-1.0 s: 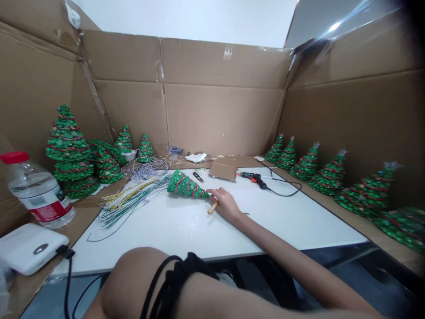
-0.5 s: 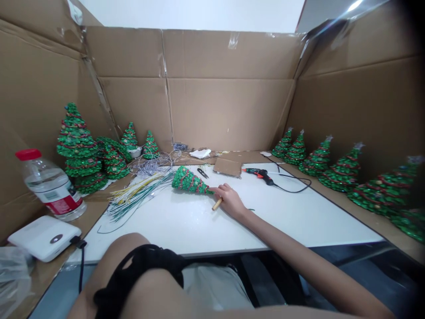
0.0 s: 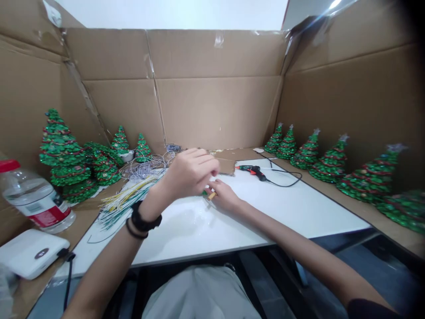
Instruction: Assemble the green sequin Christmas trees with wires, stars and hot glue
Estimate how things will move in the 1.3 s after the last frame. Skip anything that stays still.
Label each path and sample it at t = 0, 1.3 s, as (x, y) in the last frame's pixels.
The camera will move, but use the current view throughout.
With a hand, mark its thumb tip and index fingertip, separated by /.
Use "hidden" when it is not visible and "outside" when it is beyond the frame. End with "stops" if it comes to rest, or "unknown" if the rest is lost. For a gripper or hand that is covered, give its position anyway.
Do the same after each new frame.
left hand: (198, 176)/(201, 180) (204, 192)/(203, 185)
right hand: (207, 190)/(202, 188) (206, 193)/(211, 192)

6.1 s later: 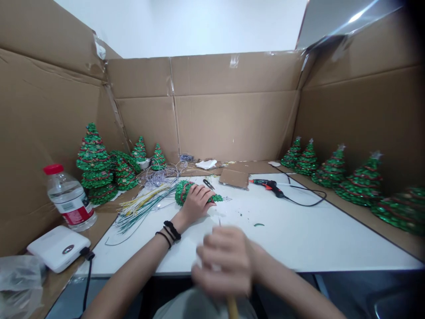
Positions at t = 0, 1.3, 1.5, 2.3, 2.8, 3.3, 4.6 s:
small green sequin Christmas tree: (191, 193) (201, 188) (200, 188) (199, 190) (202, 197) (210, 193) (210, 193)
wooden-handled awl: (230, 300) (223, 197) (223, 197) (227, 194) (227, 201) (233, 186) (270, 136)
large bundle of yellow and white LED wires: (143, 200) (143, 200) (143, 200) (143, 200) (143, 200) (142, 202) (214, 109)
left hand: (215, 202)/(214, 195) (215, 200)/(212, 193) (214, 199)/(213, 193) (217, 202)/(216, 192) (166, 183)/(167, 185) (161, 190)/(158, 190) (209, 119)/(211, 135)
right hand: (199, 258)/(199, 247) (215, 200)/(222, 201) (215, 199)/(222, 201) (222, 196)/(225, 200) (226, 204)/(221, 202) (229, 185)/(225, 183) (241, 107)/(234, 93)

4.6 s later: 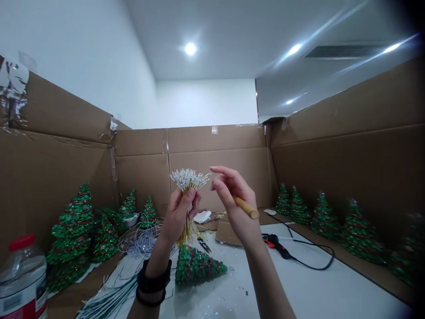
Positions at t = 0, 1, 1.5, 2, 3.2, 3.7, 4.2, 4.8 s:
wooden-handled awl: (243, 206) (232, 202) (247, 196) (263, 188) (233, 192) (224, 193) (220, 195) (239, 191)
large bundle of yellow and white LED wires: (187, 206) (186, 212) (184, 217) (186, 222) (184, 225) (183, 228) (186, 227) (192, 230)
small bunch of yellow and white LED wires: hidden hidden (215, 188) (219, 177) (226, 183) (220, 185) (219, 186) (217, 187)
left hand: (194, 188)/(198, 198) (199, 195)/(199, 205) (199, 198)/(195, 212) (200, 195)/(196, 207) (192, 192)/(195, 200) (195, 193)/(198, 201) (197, 190)/(195, 200) (208, 198)/(204, 206)
right hand: (217, 181)/(210, 171) (209, 184)/(212, 197) (227, 175)/(231, 193) (240, 169)/(229, 157) (209, 182)/(206, 184) (202, 188)/(204, 192) (197, 185)/(188, 182) (227, 174)/(216, 177)

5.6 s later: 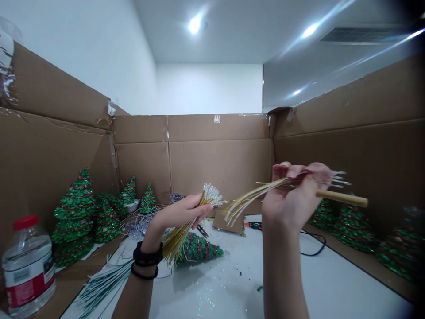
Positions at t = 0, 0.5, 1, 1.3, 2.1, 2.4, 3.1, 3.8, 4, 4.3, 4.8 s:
wooden-handled awl: (331, 196) (233, 175) (250, 174) (231, 177) (273, 179) (283, 182) (314, 195) (312, 189) (309, 188) (303, 185) (307, 187)
large bundle of yellow and white LED wires: (189, 223) (190, 209) (193, 213) (194, 213) (189, 219) (190, 218) (195, 218) (196, 220) (197, 220) (199, 221) (206, 226)
small bunch of yellow and white LED wires: (276, 185) (226, 173) (230, 190) (218, 191) (235, 184) (238, 191) (252, 192) (251, 189) stops
left hand: (214, 205)/(202, 215) (203, 181)/(200, 191) (207, 187)/(204, 196) (208, 185)/(204, 194) (213, 196)/(207, 203) (214, 199)/(208, 208) (216, 200)/(213, 211) (215, 193)/(219, 206) (215, 193)/(216, 205) (221, 207)/(221, 203) (225, 228)/(228, 211)
right hand: (333, 160)/(312, 172) (204, 175)/(209, 176) (229, 162)/(228, 167) (218, 163)/(204, 168) (271, 157)/(253, 166) (289, 154)/(267, 169) (321, 161)/(291, 175) (321, 156)/(289, 171) (317, 156)/(289, 171) (313, 155)/(287, 168) (316, 156)/(294, 168)

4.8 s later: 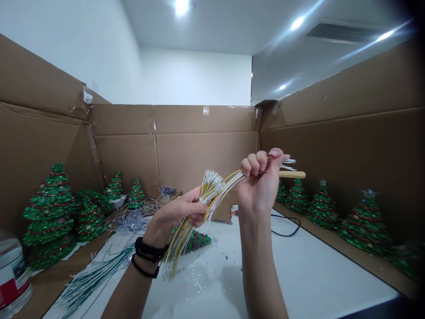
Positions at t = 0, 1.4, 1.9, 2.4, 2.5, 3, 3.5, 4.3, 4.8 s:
wooden-handled awl: (286, 175) (310, 175) (364, 188) (232, 166) (230, 168) (235, 163) (263, 161) (285, 160) (314, 177)
large bundle of yellow and white LED wires: (192, 217) (192, 219) (174, 202) (172, 217) (174, 217) (175, 218) (179, 214) (187, 221) (182, 215)
small bunch of yellow and white LED wires: (237, 176) (252, 178) (284, 180) (224, 169) (222, 171) (225, 179) (232, 182) (247, 179) (264, 171)
left hand: (210, 218)/(213, 201) (220, 207)/(214, 208) (194, 187)/(187, 199) (188, 181)/(194, 195) (188, 179)/(194, 194) (196, 182)/(196, 194) (204, 190)/(194, 206) (210, 202)/(204, 211) (206, 202)/(199, 209)
right hand: (295, 145)/(275, 157) (319, 140)/(297, 161) (342, 144)/(320, 158) (202, 166)/(201, 168) (199, 167)/(199, 168) (204, 162)/(203, 166) (240, 146)/(238, 150) (283, 141)/(264, 157) (321, 151)/(297, 161)

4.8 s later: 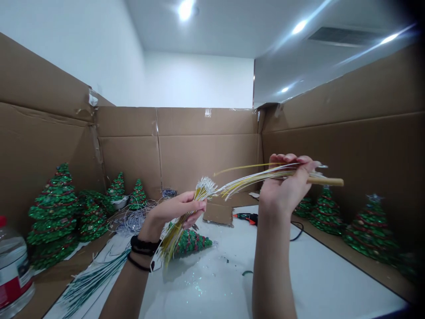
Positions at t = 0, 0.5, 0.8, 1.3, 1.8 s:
wooden-handled awl: (317, 181) (306, 182) (323, 194) (236, 169) (220, 172)
large bundle of yellow and white LED wires: (184, 217) (182, 213) (172, 206) (168, 204) (167, 209)
small bunch of yellow and white LED wires: (266, 175) (251, 182) (267, 181) (223, 190) (217, 190)
left hand: (208, 204)/(201, 211) (206, 202)/(201, 204) (194, 198)/(187, 199) (188, 192)/(179, 200) (190, 192)/(180, 201)
right hand: (324, 155)/(299, 165) (309, 157)/(279, 162) (339, 172)/(305, 173) (205, 168)/(206, 173) (201, 164)/(198, 175)

